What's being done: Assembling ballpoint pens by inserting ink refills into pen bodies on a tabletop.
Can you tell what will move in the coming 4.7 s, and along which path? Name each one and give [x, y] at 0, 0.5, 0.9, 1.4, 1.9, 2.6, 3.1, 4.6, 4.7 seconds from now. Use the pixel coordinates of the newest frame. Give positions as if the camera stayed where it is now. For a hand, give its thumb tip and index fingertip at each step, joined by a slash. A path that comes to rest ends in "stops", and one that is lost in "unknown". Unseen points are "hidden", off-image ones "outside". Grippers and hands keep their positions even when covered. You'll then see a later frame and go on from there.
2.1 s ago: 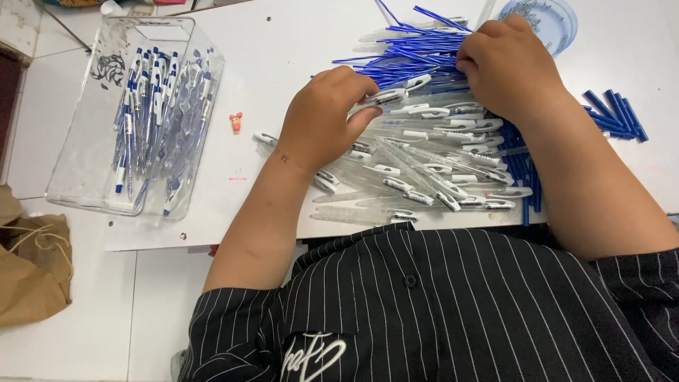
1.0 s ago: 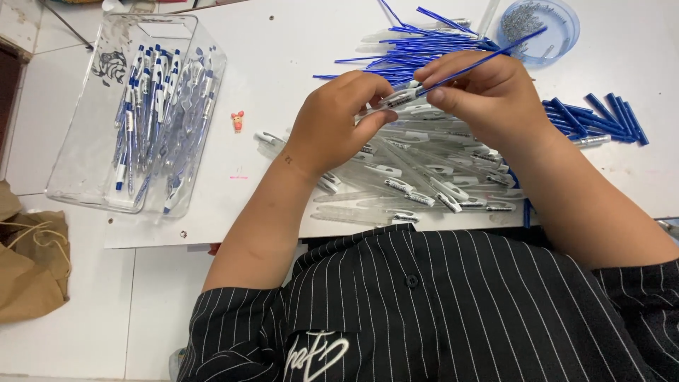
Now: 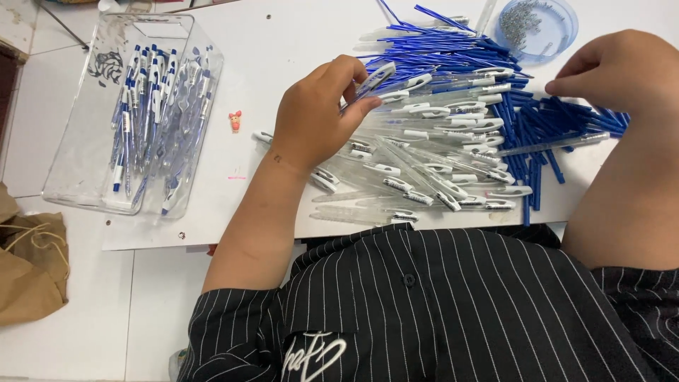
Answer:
clear pen barrel with white clip: [359, 91] [371, 101] [375, 102] [377, 100] [384, 104] [394, 112] [394, 112] [127, 169] [127, 169]
blue pen plunger tube: hidden [544, 58] [441, 84] [447, 76] [435, 89] hidden hidden hidden hidden
left hand: [376, 101]/[360, 87] [388, 111]/[377, 92] [391, 110]/[384, 93] [390, 113]/[385, 92] [397, 114]/[390, 97] [402, 124]/[397, 110] [404, 124]/[398, 106] [246, 40]/[222, 6] [338, 76]/[331, 41]
right hand: [548, 88]/[566, 86] [557, 27]/[560, 30] [467, 77]/[471, 68] [477, 69]/[482, 59] [450, 83]/[448, 86] [436, 89]/[442, 119] [439, 84]/[434, 119] [518, 19]/[527, 31] [517, 26]/[518, 36]

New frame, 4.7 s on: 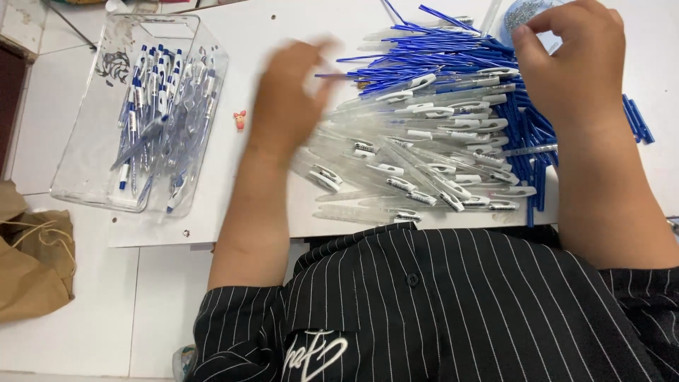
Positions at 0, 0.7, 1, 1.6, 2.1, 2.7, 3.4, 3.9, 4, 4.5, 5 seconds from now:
clear pen barrel with white clip: hidden [377, 105] [377, 105] [378, 104] [379, 95] [380, 91] [384, 93] [388, 84] [389, 86] [396, 92] [393, 85]
left hand: [341, 77]/[335, 42] [368, 107]/[377, 106] [367, 107]/[367, 109] [364, 107]/[370, 108] [366, 105]/[375, 91] [363, 97]/[373, 90] [368, 97]/[377, 94] [373, 91]/[379, 91] [372, 93]/[379, 93] [380, 100]/[385, 100] [379, 96]/[382, 92]
right hand: [520, 27]/[521, 37] [542, 29]/[541, 31] [552, 15]/[557, 20] [529, 29]/[544, 33] [547, 15]/[559, 14] outside/[566, 12] [552, 49]/[558, 46] [524, 12]/[529, 7] [504, 22]/[509, 22] [448, 77]/[457, 67] [469, 51]/[471, 39]

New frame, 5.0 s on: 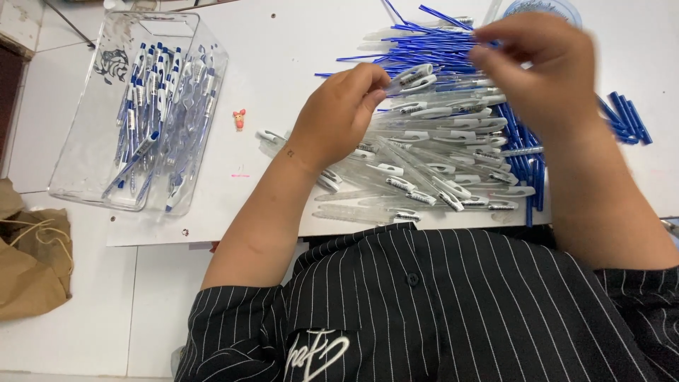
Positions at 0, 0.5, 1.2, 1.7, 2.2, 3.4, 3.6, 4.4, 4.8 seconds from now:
blue pen plunger tube: hidden hidden hidden hidden hidden hidden [545, 90] [498, 46] [468, 63]
right hand: [471, 48]/[473, 36] [478, 59]/[472, 50] [466, 53]/[468, 54] outside outside [554, 98]/[555, 93] [547, 92]/[551, 92] [517, 38]/[520, 27] [483, 59]/[488, 47]

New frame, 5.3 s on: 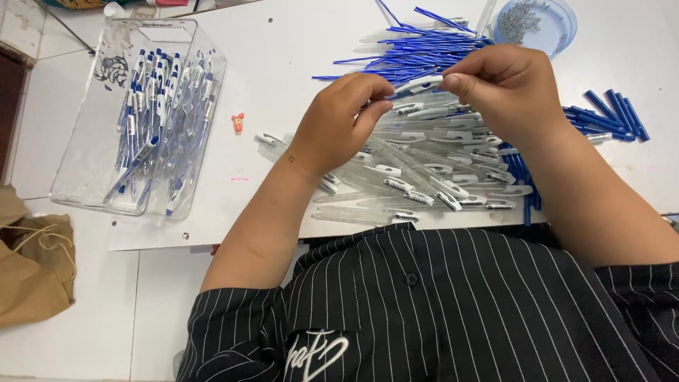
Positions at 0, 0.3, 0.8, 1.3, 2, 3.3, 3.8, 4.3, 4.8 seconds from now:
clear pen barrel with white clip: [403, 91] [403, 94] [408, 101] [371, 69] hidden hidden hidden hidden hidden
left hand: [389, 103]/[390, 96] [391, 107]/[393, 99] [395, 109]/[395, 103] [367, 78]/[369, 69] [146, 55]/[127, 37] [356, 88]/[363, 79] [357, 87]/[364, 82] stops
right hand: [446, 78]/[447, 78] [445, 77]/[447, 89] [453, 65]/[451, 115] [499, 31]/[457, 70] [530, 19]/[533, 33] [538, 33]/[542, 36] [524, 58]/[506, 45] [531, 33]/[520, 26] [544, 6]/[550, 26]

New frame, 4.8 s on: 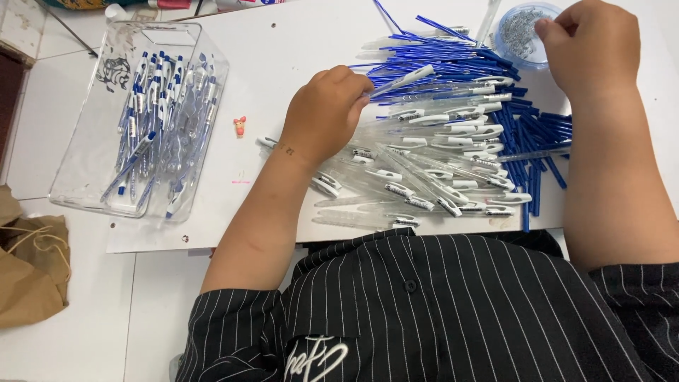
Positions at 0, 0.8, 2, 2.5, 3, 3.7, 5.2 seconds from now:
clear pen barrel with white clip: [395, 84] [397, 85] [401, 88] [406, 93] [409, 101] [407, 91] [411, 92]
round blue dish of springs: [529, 34] [529, 23] [561, 31] stops
left hand: [363, 98]/[368, 94] [364, 101]/[371, 94] [368, 101]/[375, 98] [373, 103]/[379, 101] [378, 108]/[386, 106] [373, 103]/[379, 101] [379, 109]/[387, 103]
right hand: [543, 19]/[549, 38] [514, 41]/[491, 31] [516, 19]/[510, 22] [458, 76]/[451, 74] [455, 81]/[447, 71] [459, 65]/[456, 68] [455, 68]/[452, 68]

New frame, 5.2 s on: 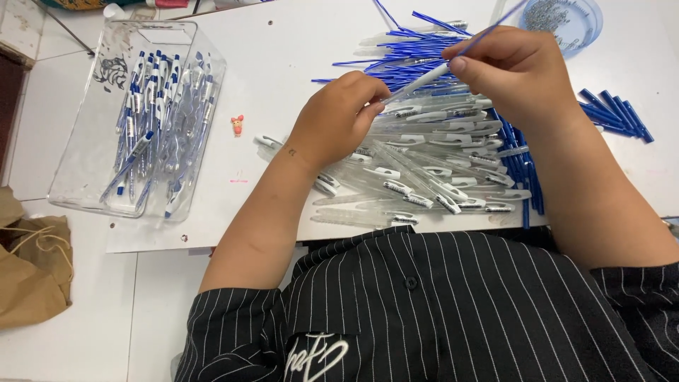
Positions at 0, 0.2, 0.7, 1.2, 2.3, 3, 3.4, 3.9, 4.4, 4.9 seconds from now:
clear pen barrel with white clip: [410, 88] [410, 88] [399, 68] [395, 79] [408, 85] [410, 85] [415, 93] [414, 93] [412, 99] [412, 101]
blue pen plunger tube: hidden hidden hidden hidden [519, 45] [477, 60] [471, 80] [461, 81] [464, 88] [467, 95]
left hand: [377, 105]/[385, 100] [377, 106]/[383, 101] [372, 91]/[380, 84] [358, 92]/[368, 85] [378, 101]/[384, 95] [378, 101]/[386, 96] [380, 104]/[391, 97] [374, 105]/[390, 100] [380, 110]/[393, 105] [370, 106]/[386, 105]
right hand: [453, 63]/[450, 64] [464, 50]/[448, 63] [553, 6]/[549, 1] [622, 99]/[633, 81] [534, 39]/[549, 24] [489, 64]/[467, 51] [464, 84]/[465, 84] [473, 72]/[471, 74] [465, 81]/[449, 82] [468, 98]/[446, 73]

